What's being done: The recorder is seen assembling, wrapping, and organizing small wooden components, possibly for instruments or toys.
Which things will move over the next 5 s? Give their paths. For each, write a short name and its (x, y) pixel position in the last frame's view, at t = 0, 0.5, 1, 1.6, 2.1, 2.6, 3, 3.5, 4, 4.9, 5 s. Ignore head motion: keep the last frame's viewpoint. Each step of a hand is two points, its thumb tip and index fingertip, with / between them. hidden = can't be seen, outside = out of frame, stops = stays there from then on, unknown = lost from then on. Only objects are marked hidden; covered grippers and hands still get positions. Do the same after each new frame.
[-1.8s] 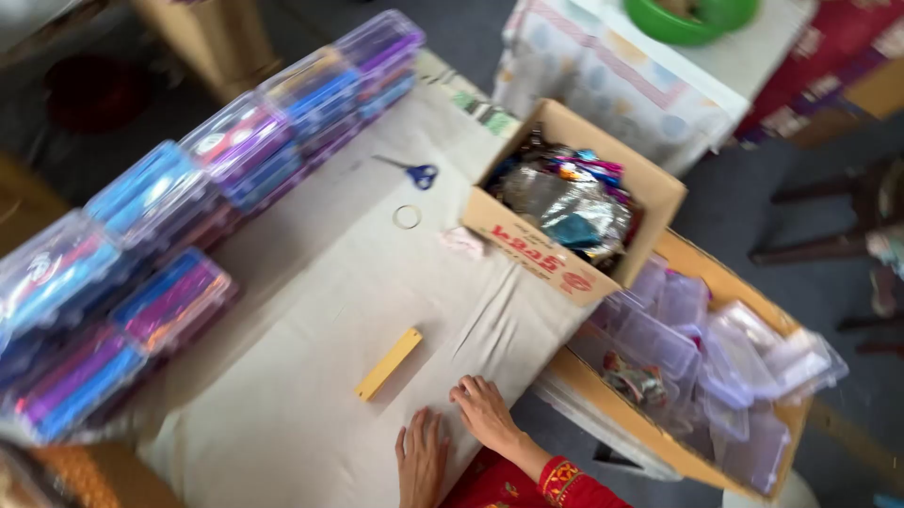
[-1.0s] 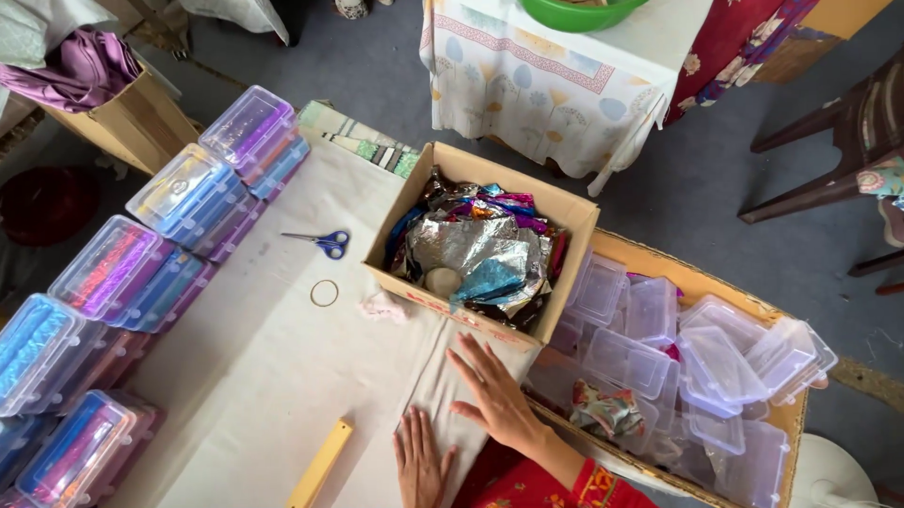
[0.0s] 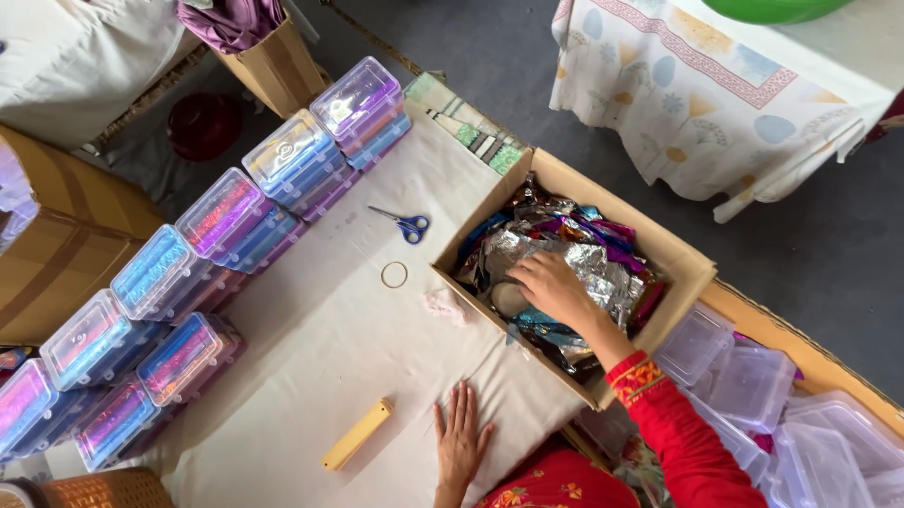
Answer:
blue and silver foil sheet: (554, 319) (555, 302) (551, 300) (542, 270) (595, 236) (658, 189) (658, 190) (543, 294) (321, 499) (316, 499) (319, 488)
left hand: (492, 422)/(468, 387) (497, 342)/(496, 331) (509, 305)/(506, 287) (510, 291)/(499, 256) (542, 295)/(517, 261) (510, 308)/(509, 299) (534, 330)/(531, 313) (440, 442)/(437, 427) outside/(332, 501) outside outside
right hand: (519, 289)/(511, 273) (546, 259)/(547, 248) (560, 279)/(561, 257) (564, 259)/(566, 251) (636, 243)/(644, 244) (634, 229)/(640, 232) (631, 228)/(639, 231) (511, 317)/(527, 307) (345, 494)/(354, 478) (351, 430)/(355, 430) (355, 421)/(361, 420)

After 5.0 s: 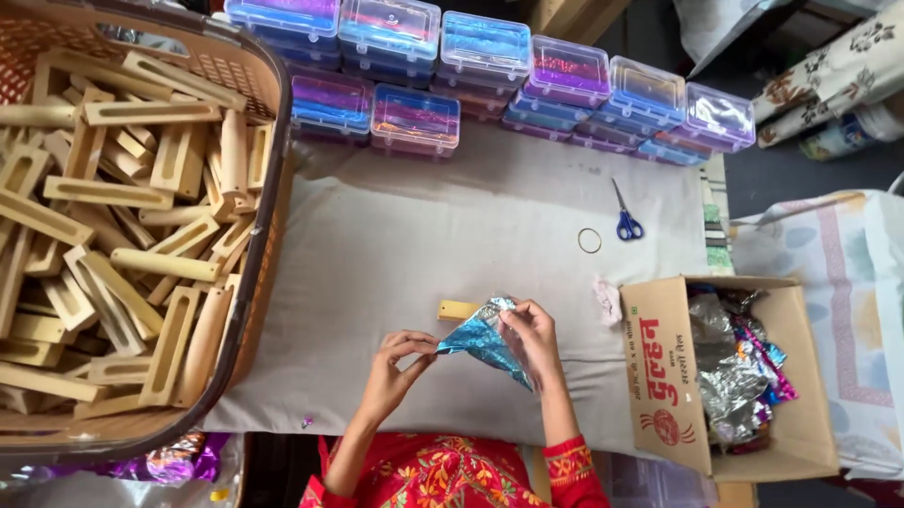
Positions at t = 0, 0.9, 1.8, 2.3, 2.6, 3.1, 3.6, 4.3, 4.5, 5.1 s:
blue and silver foil sheet: (487, 340) (460, 317) (445, 340) (420, 347) (438, 309) (447, 313) (454, 300) (467, 301) (457, 311) (471, 325)
slotted wooden block: (460, 310) hidden hidden (482, 327) (529, 331) (524, 343) (483, 316) (467, 327) (467, 326) (459, 346)
left hand: (434, 359)/(435, 351) (431, 363)/(437, 350) (432, 359)/(425, 327) (413, 357)/(421, 327) (434, 330)/(435, 305) (444, 328)/(450, 294) (471, 352)/(469, 309) (444, 341)/(438, 283) (443, 347)/(437, 306) (446, 357)/(442, 318)
right hand: (507, 314)/(512, 317) (493, 305)/(488, 300) (491, 325)/(491, 300) (498, 339)/(494, 319) (531, 345)/(539, 322) (523, 358)/(540, 338) (482, 329)/(494, 313) (467, 337)/(477, 319) (468, 338)/(479, 320) (469, 358)/(471, 333)

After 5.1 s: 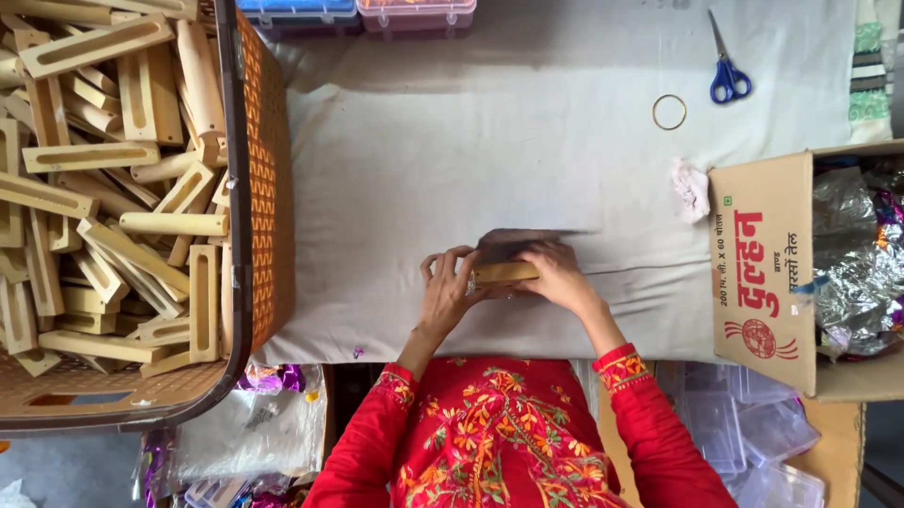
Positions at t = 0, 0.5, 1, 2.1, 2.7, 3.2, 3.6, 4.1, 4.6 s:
blue and silver foil sheet: (516, 251) (526, 243) (512, 215) (504, 216) (507, 211) (506, 212) (511, 213) (520, 220) (522, 224)
slotted wooden block: (504, 272) (510, 271) (516, 269) (509, 257) (520, 247) hidden hidden hidden hidden
left hand: (487, 290)/(478, 249) (498, 292)/(491, 269) (503, 302)/(498, 254) (492, 268)/(489, 259) (508, 271)/(511, 248) (506, 268)/(511, 246) (508, 268)/(512, 245) (511, 276)/(511, 238) (494, 267)/(502, 229)
right hand: (515, 287)/(517, 259) (517, 275)/(516, 246) (518, 289)/(516, 254) (527, 265)/(531, 253) (529, 251)/(532, 235) (532, 268)/(532, 245) (532, 268)/(532, 245) (533, 262)/(531, 237) (532, 265)/(539, 238)

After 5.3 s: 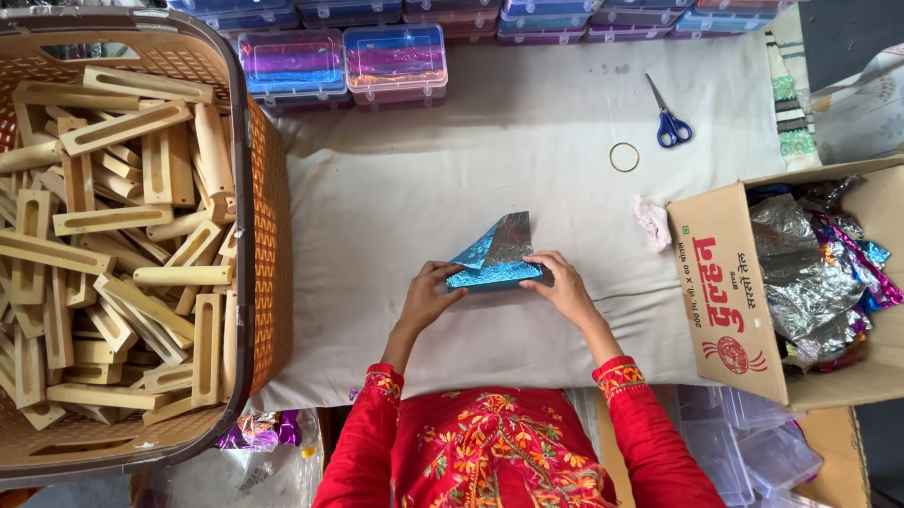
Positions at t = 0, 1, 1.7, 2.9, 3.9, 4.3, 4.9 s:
blue and silver foil sheet: (494, 257) (493, 252) (508, 258) (502, 274) (491, 260) (492, 254) (449, 203)
left hand: (465, 290)/(463, 266) (464, 274)/(449, 258) (471, 272)/(453, 238) (463, 283)/(476, 270) (479, 262)/(488, 254) (481, 271)/(483, 242) (428, 232)/(423, 216)
right hand: (521, 283)/(526, 257) (526, 268)/(535, 252) (535, 263)/(550, 225) (529, 288)/(524, 265) (514, 274)/(508, 251) (516, 264)/(506, 241) (518, 254)/(530, 228)

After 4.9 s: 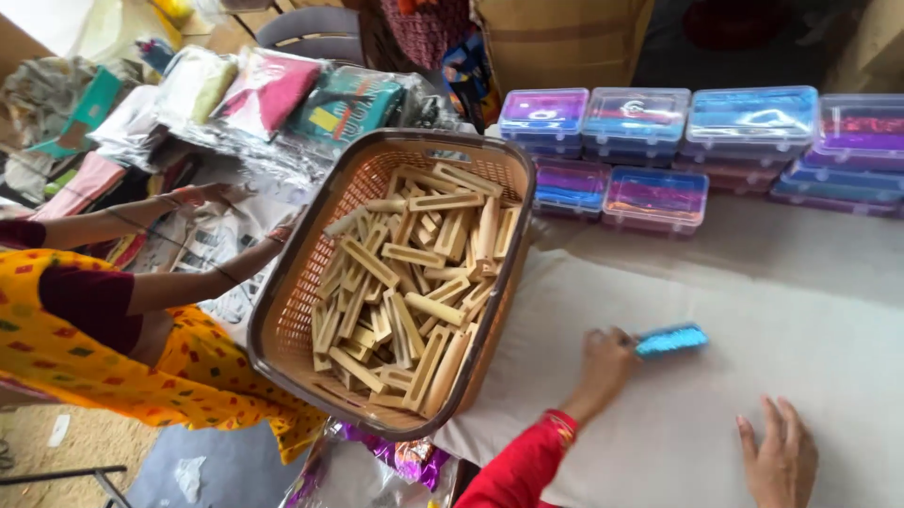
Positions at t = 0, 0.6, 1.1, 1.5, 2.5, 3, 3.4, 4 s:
blue and silver foil sheet: (668, 340) (610, 310) (591, 298) stops
small pale pink cloth: outside outside outside outside (777, 420) (727, 380) (692, 377) (671, 375)
left hand: (638, 361)/(637, 344) (595, 330)/(589, 320) (604, 347)/(576, 319) (686, 502)/(686, 455) outside/(474, 501) (344, 445)/(333, 434) (419, 383)/(405, 333) (407, 302)/(411, 278)
right hand: (740, 424)/(765, 401) (758, 430)/(780, 406) (756, 446)/(779, 422) (881, 450)/(890, 421) (765, 433)/(760, 414) (734, 386)/(729, 371) (682, 373)/(693, 378) (665, 374)/(673, 375)

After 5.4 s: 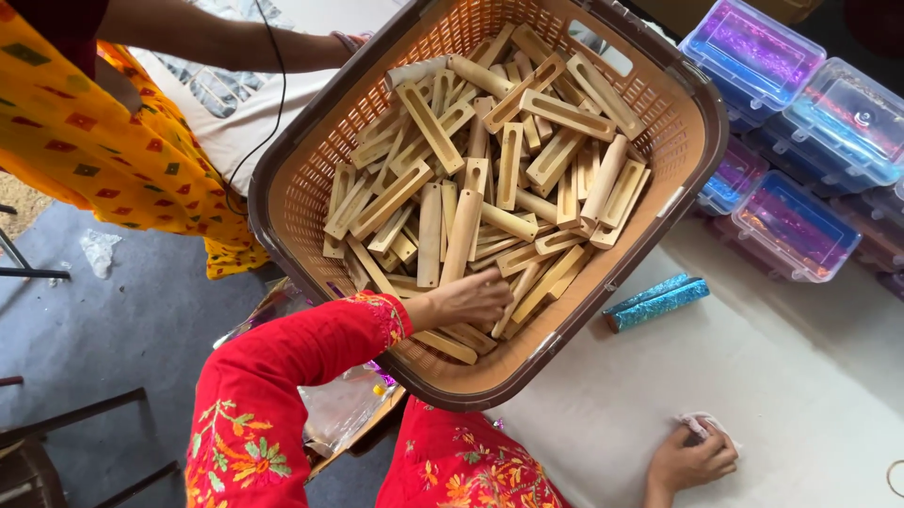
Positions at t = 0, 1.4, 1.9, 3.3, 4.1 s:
small pale pink cloth: (703, 428) (708, 437) outside outside outside
slotted wooden block: hidden (481, 280) (615, 424) (724, 474) (707, 471)
slotted wooden block: hidden (498, 264) (595, 413) (740, 443) (740, 443)
left hand: (463, 297)/(498, 304) (484, 263)/(492, 240) (628, 387)/(652, 374) (680, 468)/(691, 435) (662, 463)/(660, 456)
right hand: (695, 422)/(700, 432) (693, 430)/(706, 432) outside outside outside

